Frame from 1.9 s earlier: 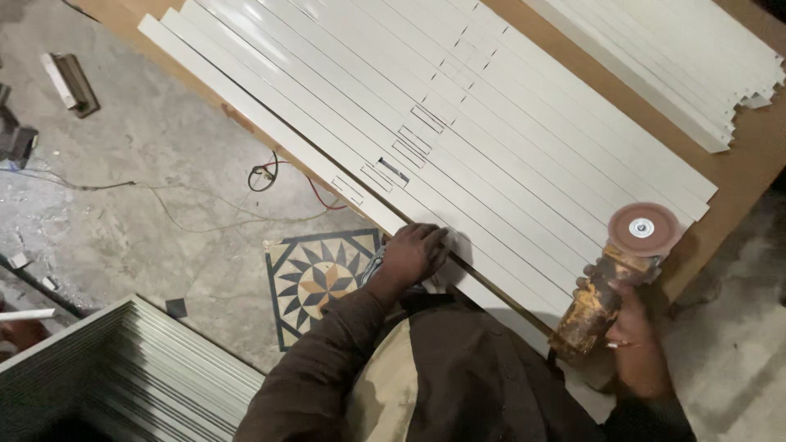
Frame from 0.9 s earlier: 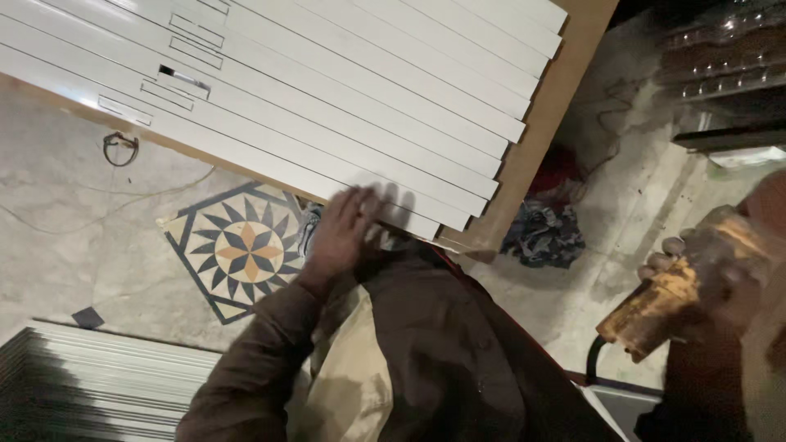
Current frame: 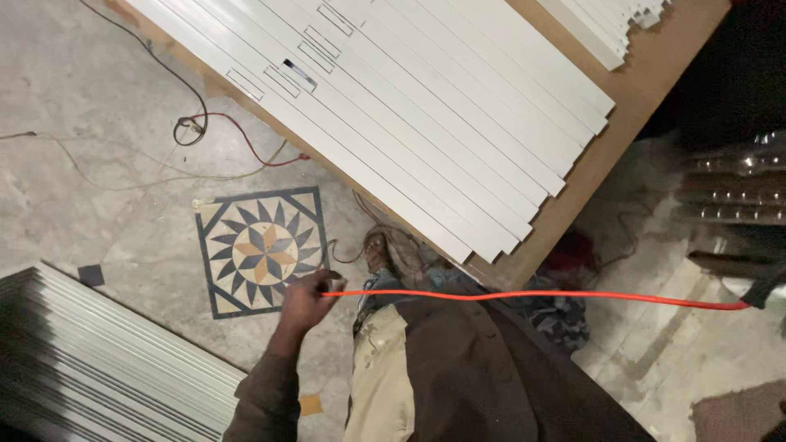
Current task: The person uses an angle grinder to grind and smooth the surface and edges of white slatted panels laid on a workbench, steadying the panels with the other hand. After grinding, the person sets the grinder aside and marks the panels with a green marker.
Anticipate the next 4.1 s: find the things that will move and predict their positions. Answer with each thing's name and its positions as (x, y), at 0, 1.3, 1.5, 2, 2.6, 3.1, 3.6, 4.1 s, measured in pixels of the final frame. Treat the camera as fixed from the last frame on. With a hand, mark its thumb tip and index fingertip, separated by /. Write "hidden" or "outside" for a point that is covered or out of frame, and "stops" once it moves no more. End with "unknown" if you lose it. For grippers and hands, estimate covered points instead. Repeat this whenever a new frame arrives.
yellow angle grinder: hidden outside outside outside (422, 2) (421, 5) stops
red power cord: (516, 295) (493, 68) (478, 71) (477, 105) (474, 113) (473, 115) stops
left hand: (344, 283)/(337, 275) outside outside (497, 20)/(517, 2) (496, 24)/(517, 7) (492, 20)/(518, 6) stops
right hand: (774, 243)/(750, 229) outside outside (420, 13)/outside (414, 17)/(418, 8) (412, 21)/(417, 13) (413, 25)/(418, 16) (414, 28)/(418, 18)

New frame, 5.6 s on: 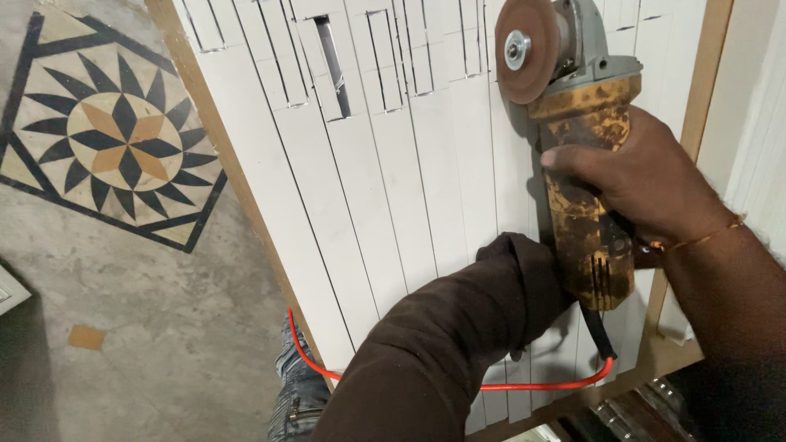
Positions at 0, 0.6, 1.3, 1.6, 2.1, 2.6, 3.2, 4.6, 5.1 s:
yellow angle grinder: (585, 145) (581, 143) (581, 137) (582, 126) (579, 110) (576, 107) (650, 140) (563, 160) (564, 163)
red power cord: (519, 387) (517, 387) (514, 379) (515, 373) (512, 363) (510, 361) (505, 393) (459, 352) (460, 353)
left hand: (616, 191)/(656, 198) (594, 180)/(652, 184) (619, 191)/(655, 196) (624, 195)/(661, 198) (618, 194)/(657, 192) (615, 191)/(656, 188) (631, 265)/(642, 219) (498, 291)/(492, 216) (500, 293)/(493, 217)
right hand: (552, 162)/(563, 137) (550, 160)/(562, 136) (548, 157)/(556, 133) (549, 145)/(557, 125) (547, 131)/(558, 114) (545, 125)/(551, 108) (617, 158)/(614, 129) (532, 155)/(544, 127) (533, 155)/(541, 132)

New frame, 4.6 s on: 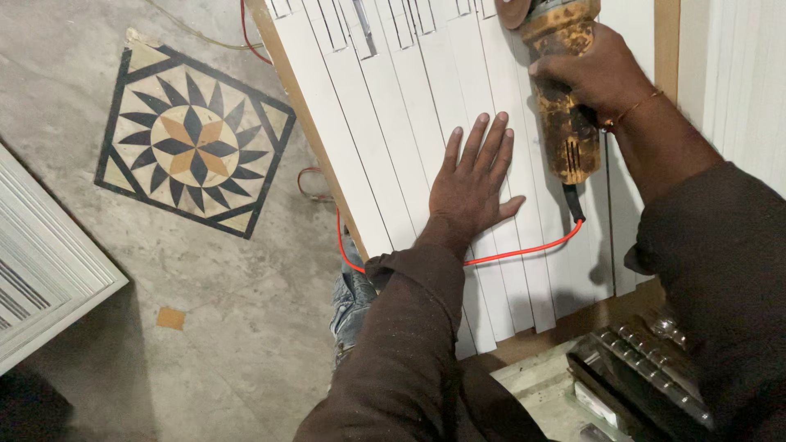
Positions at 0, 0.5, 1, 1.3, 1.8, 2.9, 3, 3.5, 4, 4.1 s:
yellow angle grinder: (565, 74) (566, 75) (566, 76) (566, 78) (565, 78) (566, 62) (567, 60) (567, 53) stops
red power cord: (491, 259) (493, 259) (495, 257) (494, 258) (494, 258) (498, 248) stops
right hand: (537, 73)/(546, 49) (537, 72)/(543, 53) (540, 68)/(551, 50) (540, 72)/(550, 50) (539, 70)/(543, 53) (541, 58)/(549, 38) (541, 54)/(552, 36) (537, 45)/(543, 31) (543, 39)/(555, 20) (542, 40)/(553, 20)

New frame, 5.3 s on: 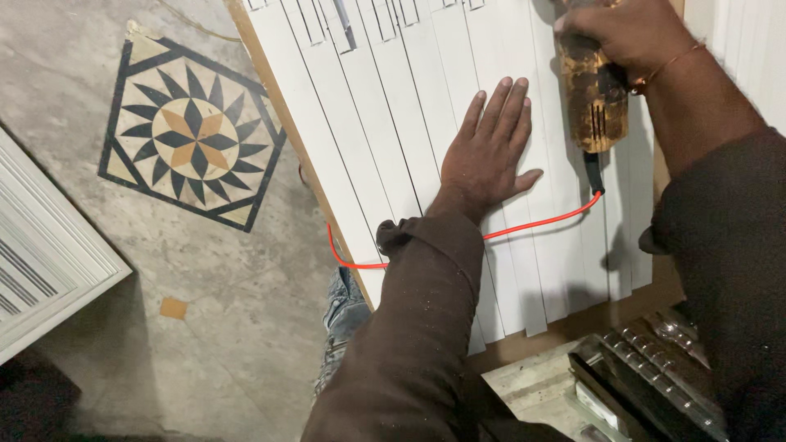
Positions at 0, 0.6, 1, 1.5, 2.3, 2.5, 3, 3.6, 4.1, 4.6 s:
yellow angle grinder: (591, 55) (594, 56) (593, 56) (592, 55) (593, 60) (595, 61) (598, 50) (598, 38) (598, 28) (601, 24)
right hand: (561, 25)/(568, 21) (563, 31)/(570, 29) (564, 27)/(570, 31) (560, 28)/(573, 33) (562, 34)/(568, 29) (566, 35)/(576, 30) (567, 23)/(572, 19) (564, 8)/(565, 9) outside/(574, 3) outside

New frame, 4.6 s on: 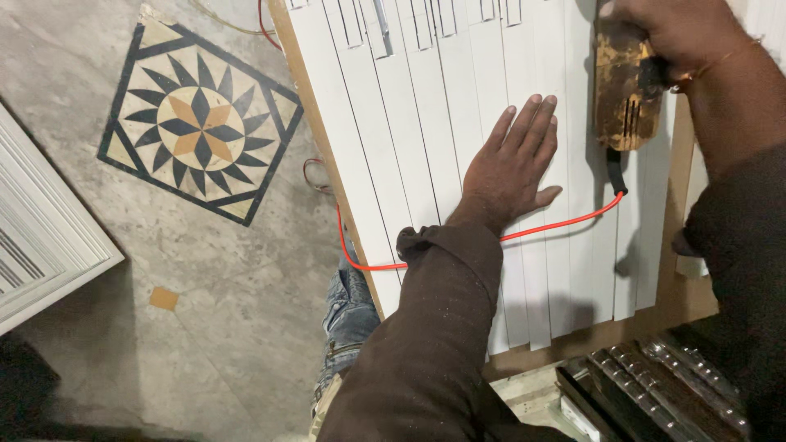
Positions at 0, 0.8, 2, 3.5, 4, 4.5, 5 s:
yellow angle grinder: (626, 49) (609, 82) (610, 79) (613, 73) (617, 67) (618, 61) (620, 58)
red power cord: (521, 233) (519, 258) (522, 254) (523, 251) (525, 246) stops
right hand: (608, 9)/(608, 11) (585, 66)/(590, 47) (584, 65)/(593, 44) (586, 58)/(598, 41) (588, 46)/(597, 30) (593, 47)/(609, 22) (594, 41)/(607, 23)

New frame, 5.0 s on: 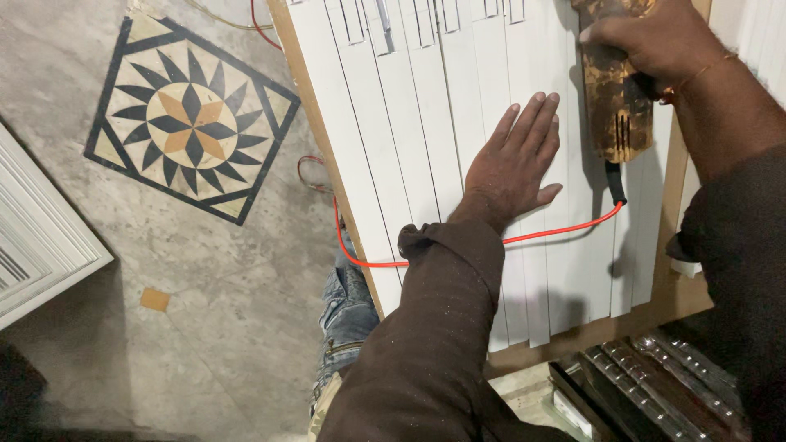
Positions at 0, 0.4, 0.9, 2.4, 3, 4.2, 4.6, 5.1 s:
yellow angle grinder: (615, 56) (616, 51) (616, 50) (636, 74) (627, 73) stops
left hand: (561, 188)/(552, 118) (560, 190)/(551, 121) (561, 188)/(552, 120) (587, 171)/(576, 94) stops
right hand: (590, 40)/(602, 23) (593, 25)/(595, 23) (590, 23)/(591, 24) (609, 52)/(626, 21) (600, 51)/(614, 35) (599, 48)/(606, 38) stops

